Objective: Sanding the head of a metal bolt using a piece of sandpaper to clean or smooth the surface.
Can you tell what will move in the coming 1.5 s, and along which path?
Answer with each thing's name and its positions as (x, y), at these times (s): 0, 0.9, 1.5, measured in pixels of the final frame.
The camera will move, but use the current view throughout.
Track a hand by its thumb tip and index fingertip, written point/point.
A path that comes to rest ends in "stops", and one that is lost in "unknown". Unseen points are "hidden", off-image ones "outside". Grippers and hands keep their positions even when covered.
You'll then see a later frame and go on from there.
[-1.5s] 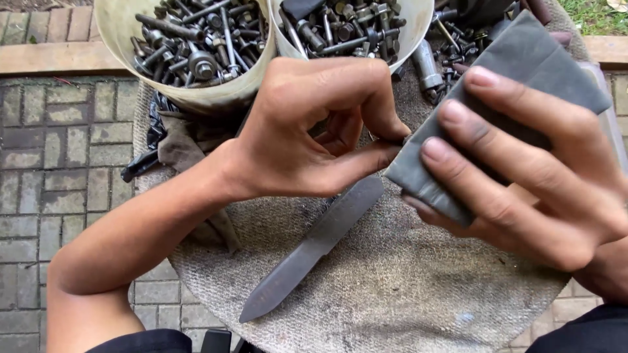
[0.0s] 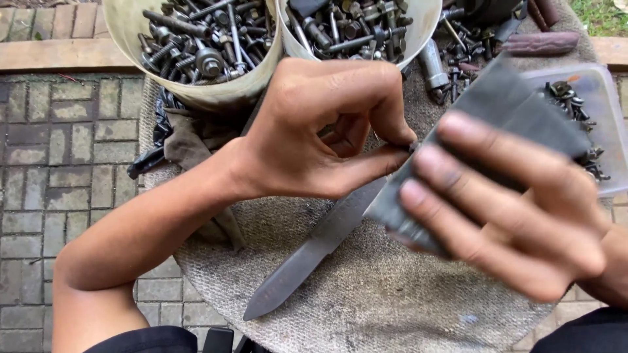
folded gray sandpaper: (486, 152) (509, 121) (486, 154)
right hand: (416, 195)/(408, 182) (424, 197)/(428, 151) (414, 187)/(407, 179)

